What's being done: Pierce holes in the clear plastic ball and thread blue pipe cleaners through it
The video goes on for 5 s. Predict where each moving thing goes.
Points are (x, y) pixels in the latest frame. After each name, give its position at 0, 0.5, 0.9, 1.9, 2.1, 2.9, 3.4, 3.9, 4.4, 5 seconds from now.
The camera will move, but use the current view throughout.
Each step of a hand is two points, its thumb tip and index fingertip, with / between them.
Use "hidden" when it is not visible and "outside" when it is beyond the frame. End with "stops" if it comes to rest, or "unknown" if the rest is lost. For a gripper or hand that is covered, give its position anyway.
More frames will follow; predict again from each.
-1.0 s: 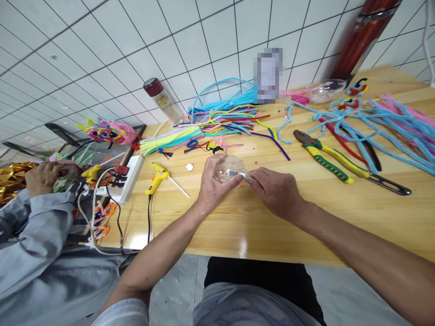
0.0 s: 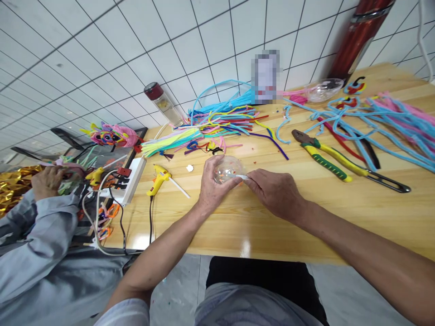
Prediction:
slim metal craft knife: (241, 177) (241, 174) (242, 177) (242, 175) (243, 174) (244, 172) (244, 173) (253, 163) (244, 176) (256, 152)
left hand: (241, 178)/(224, 156) (239, 176)/(225, 158) (240, 178)/(223, 156) (241, 180)/(226, 155) (236, 177)/(225, 153) (241, 175)/(234, 155) (242, 175)/(233, 155) (244, 178)/(229, 149) (238, 173)/(232, 177) (210, 154)/(208, 153)
right hand: (245, 179)/(250, 183) (245, 178)/(250, 182) (245, 179)/(250, 183) (247, 177)/(251, 181) (247, 176)/(251, 180) (248, 174)/(253, 178) (248, 175)/(254, 178) (255, 165)/(259, 171) (245, 178)/(250, 178) (261, 157)/(258, 163)

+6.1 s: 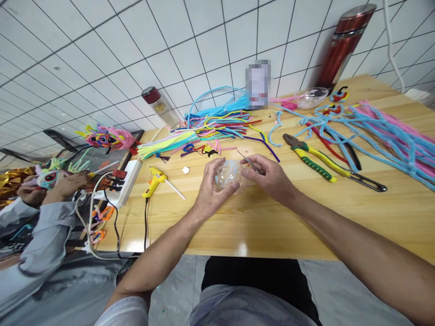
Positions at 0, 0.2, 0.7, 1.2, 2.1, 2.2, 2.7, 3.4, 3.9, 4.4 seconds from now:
slim metal craft knife: (249, 161) (241, 164) (243, 169) (237, 178) stops
left hand: (237, 184)/(226, 161) (236, 182)/(227, 165) (239, 182)/(221, 163) (236, 178)/(218, 159) stops
right hand: (241, 170)/(240, 166) (244, 167)/(238, 167) (247, 170)/(251, 177) (239, 180)/(245, 184) stops

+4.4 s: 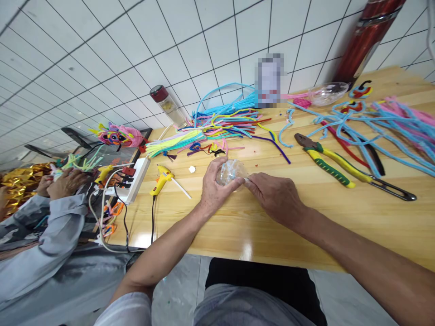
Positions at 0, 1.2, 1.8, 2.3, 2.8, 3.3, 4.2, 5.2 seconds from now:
slim metal craft knife: (243, 179) (243, 180) (243, 178) (243, 176) (249, 165) (243, 172) (246, 165) (251, 160)
left hand: (243, 178)/(228, 160) (242, 180)/(229, 159) (241, 178)/(228, 161) (241, 177)/(228, 161) (245, 188)/(225, 154) (218, 172)/(221, 161) (215, 153)/(212, 161) (241, 188)/(231, 165)
right hand: (246, 182)/(252, 187) (246, 181)/(253, 187) (245, 180)/(251, 187) (247, 176)/(251, 187) (255, 167)/(258, 180) (250, 174)/(253, 178) (253, 167)/(252, 164) (257, 163)/(256, 169)

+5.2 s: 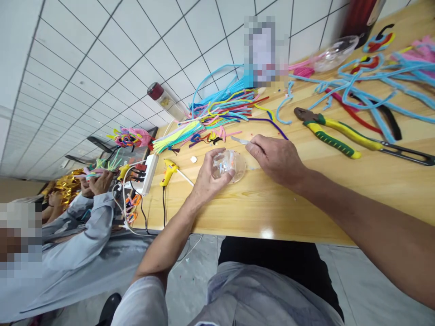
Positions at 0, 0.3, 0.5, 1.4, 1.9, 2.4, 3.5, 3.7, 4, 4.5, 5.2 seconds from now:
clear plastic ball: (229, 167) (229, 162) (228, 162) (229, 160) (227, 160) (227, 160) (228, 160) (228, 160) (227, 160) (228, 160) (222, 160)
slim metal craft knife: (243, 142) (241, 149) (239, 156) (237, 164) (237, 163) (237, 165) (237, 165) (238, 165) (236, 163) (238, 164) (234, 160)
left hand: (234, 171)/(224, 149) (234, 168)/(224, 145) (230, 166)/(222, 144) (240, 167)/(224, 146) (235, 163)/(225, 146) (235, 166)/(224, 146) (235, 166)/(223, 145) (235, 165)/(224, 146) (234, 164)/(223, 146) (234, 164)/(223, 147) (226, 163)/(220, 147)
right hand: (248, 144)/(251, 151) (245, 150)/(251, 159) (242, 158)/(248, 164) (240, 164)/(247, 168) (238, 165)/(245, 168) (238, 166)/(245, 169) (238, 167)/(246, 171) (238, 166)/(247, 170) (237, 165)/(247, 170) (238, 166)/(247, 170) (236, 161)/(248, 166)

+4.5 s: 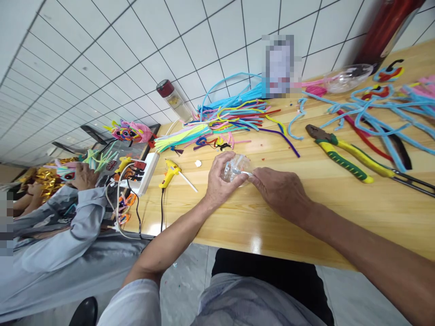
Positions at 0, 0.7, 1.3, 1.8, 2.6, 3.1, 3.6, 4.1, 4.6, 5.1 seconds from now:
slim metal craft knife: (249, 175) (247, 171) (249, 165) (253, 160) (249, 175) (249, 176) (248, 176) (249, 176) (248, 176) (249, 171)
left hand: (247, 176)/(235, 156) (241, 174)/(234, 156) (207, 161)/(208, 152) (248, 179)/(242, 159) (248, 178)/(237, 150) (248, 179)/(239, 152) (247, 178)/(239, 155) (247, 177)/(237, 154) (247, 176)/(235, 154) (248, 174)/(233, 153)
right hand: (250, 177)/(256, 182) (250, 173)/(260, 178) (255, 170)/(259, 173) (257, 165)/(260, 172) (253, 175)/(259, 180) (251, 177)/(258, 181) (251, 177)/(257, 180) (251, 177)/(257, 182) (250, 177)/(255, 183) (251, 173)/(256, 183)

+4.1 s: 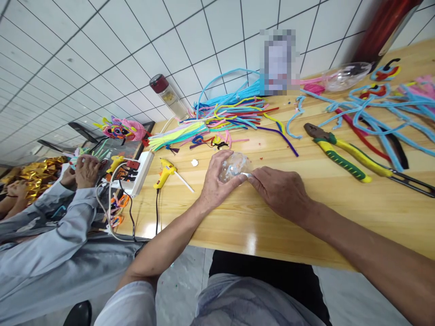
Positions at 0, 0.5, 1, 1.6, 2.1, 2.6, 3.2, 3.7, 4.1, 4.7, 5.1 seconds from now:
slim metal craft knife: (247, 176) (247, 176) (247, 171) (253, 158) (251, 160) (253, 158) (248, 172) (249, 174) (249, 174) stops
left hand: (246, 177)/(235, 153) (245, 176)/(232, 153) (246, 174)/(231, 152) (238, 171)/(238, 161) (231, 164)/(226, 168) (245, 184)/(233, 152) (250, 181)/(235, 150) (246, 175)/(238, 152) (246, 175)/(237, 153) (247, 177)/(232, 152) (248, 180)/(236, 152)
right hand: (250, 177)/(255, 182) (248, 177)/(253, 183) (250, 173)/(255, 183) (245, 171)/(244, 159) (244, 174)/(242, 159) (247, 171)/(244, 159) (252, 174)/(257, 176) (250, 174)/(259, 179) (250, 175)/(257, 181) (251, 177)/(258, 180) (252, 179)/(261, 181)

